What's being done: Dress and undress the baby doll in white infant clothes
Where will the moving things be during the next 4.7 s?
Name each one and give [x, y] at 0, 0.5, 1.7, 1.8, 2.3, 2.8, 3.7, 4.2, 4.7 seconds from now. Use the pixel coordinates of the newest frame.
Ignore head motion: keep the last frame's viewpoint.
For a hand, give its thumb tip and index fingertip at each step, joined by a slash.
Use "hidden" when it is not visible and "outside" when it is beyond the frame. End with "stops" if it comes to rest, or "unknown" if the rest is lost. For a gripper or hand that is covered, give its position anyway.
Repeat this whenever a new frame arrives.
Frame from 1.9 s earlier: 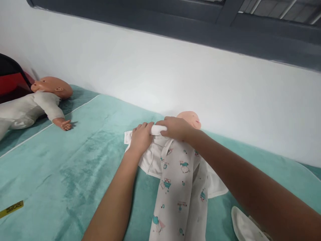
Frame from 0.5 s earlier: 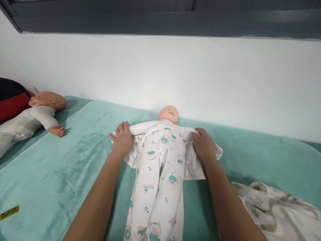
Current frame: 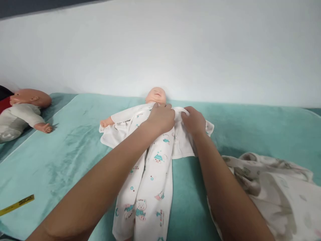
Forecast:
baby doll with bright white cloth body: [153, 134] [148, 137] [137, 132] [138, 132] [140, 131] [143, 129] stops
white baby pants with teal prints: [148, 175] [148, 175] [148, 175] [148, 175] [148, 175] [137, 174] [136, 183] [137, 188] [135, 191]
white baby wrap shirt: [183, 139] [182, 137] [178, 136] [178, 135] [179, 139] [175, 139] stops
left hand: [173, 121]/[171, 117] [170, 120]/[171, 111] [152, 110]/[157, 104] [153, 111]/[159, 104] [161, 114]/[163, 108] [123, 124]/[122, 119] [123, 137]/[121, 139] [120, 155]/[115, 154] [118, 168]/[118, 157]
right hand: [184, 114]/[182, 113] [188, 115]/[184, 106] [194, 114]/[194, 106] [195, 113]/[195, 106] [189, 109]/[187, 104] [152, 125]/[153, 118] [153, 129]/[163, 133] [152, 152]/[163, 151] [153, 157]/[155, 152]

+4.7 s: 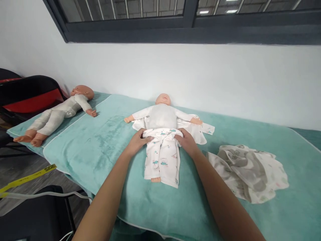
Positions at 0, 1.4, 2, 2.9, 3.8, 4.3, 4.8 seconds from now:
white baby pants with teal prints: [162, 154] [165, 172] [167, 192] [175, 237] hidden hidden hidden
left hand: [152, 139]/[150, 135] [151, 161]/[147, 159] [156, 194]/[153, 178] [155, 231]/[143, 213] unknown
right hand: [175, 136]/[175, 135] [177, 164]/[180, 160] [172, 191]/[177, 183] [206, 236]/[206, 206] unknown

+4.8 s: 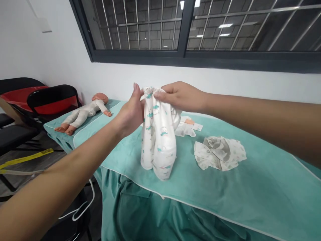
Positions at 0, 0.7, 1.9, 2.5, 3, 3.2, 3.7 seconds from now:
baby doll with bright white cloth body: [164, 122] [164, 122] [150, 110] [133, 110] stops
white baby pants with teal prints: [160, 132] [143, 143] [137, 133] [137, 133] [139, 137] [142, 138] [164, 130]
white baby wrap shirt: [186, 129] [186, 129] [186, 129] [186, 129] [173, 129] [166, 127] [179, 133]
left hand: [154, 96]/[157, 100] [141, 127]/[132, 123] [147, 100]/[150, 105] [128, 105]/[128, 107] [135, 129]/[144, 129] [138, 132]/[145, 133] [158, 118]/[158, 113]
right hand: [152, 97]/[165, 105] [156, 121]/[155, 118] [154, 98]/[153, 102] [139, 102]/[143, 102] [167, 121]/[170, 122] [164, 129]/[166, 131] [172, 125]/[174, 124]

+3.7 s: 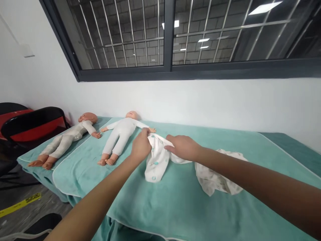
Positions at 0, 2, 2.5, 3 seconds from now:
white baby pants with teal prints: [157, 159] outside outside outside
white baby wrap shirt: [176, 155] outside outside hidden
left hand: [150, 140]/[149, 134] outside unknown
right hand: [166, 148]/[169, 144] [176, 173]/[174, 174] [178, 172]/[175, 174] [216, 179]/[216, 170]

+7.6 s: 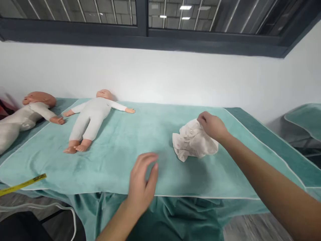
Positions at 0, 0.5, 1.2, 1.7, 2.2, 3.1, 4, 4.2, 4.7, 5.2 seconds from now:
white baby shirt with faint gray prints: [196, 141] [173, 141] [146, 118] [141, 130] [150, 123] [137, 143] [146, 128] [146, 132] [150, 153] [149, 135]
crumpled white and gray baby garment: hidden hidden [170, 145] [207, 138] stops
left hand: [160, 160]/[163, 153] [171, 123]/[171, 124] [118, 95]/[119, 102] [138, 107]/[139, 112] [139, 129]/[136, 118] [138, 120]/[144, 119] [97, 117]/[109, 107] [99, 115]/[106, 107] [128, 132]/[121, 128] [131, 121]/[131, 116]
right hand: [200, 120]/[198, 122] [181, 109]/[178, 108] [174, 146]/[172, 148] [167, 143]/[164, 126] [160, 101]/[156, 100] [148, 127]/[144, 116] [181, 119]/[171, 114] [185, 117]/[177, 113] [174, 130]/[173, 129] [164, 120]/[161, 117]

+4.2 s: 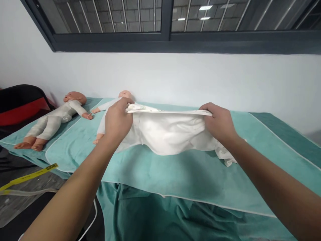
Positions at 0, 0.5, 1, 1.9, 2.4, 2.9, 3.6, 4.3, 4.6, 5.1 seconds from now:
white baby shirt with faint gray prints: [168, 131] [167, 152] [165, 135] [163, 129] [162, 132] stops
left hand: [128, 112]/[133, 105] [147, 130]/[141, 126] [149, 120]/[150, 115] [155, 121]/[153, 113] [156, 123]/[153, 117] [156, 122]/[151, 117] [156, 126]/[151, 120] [158, 132]/[153, 125] [158, 134]/[154, 127] [158, 134]/[155, 129]
right hand: [208, 119]/[199, 114] [192, 132]/[191, 131] [181, 121]/[178, 118] [174, 124]/[173, 114] [169, 125]/[173, 119] [167, 123]/[169, 118] [165, 125]/[167, 119] [162, 132]/[167, 125] [162, 135]/[166, 127] [162, 145]/[161, 137]

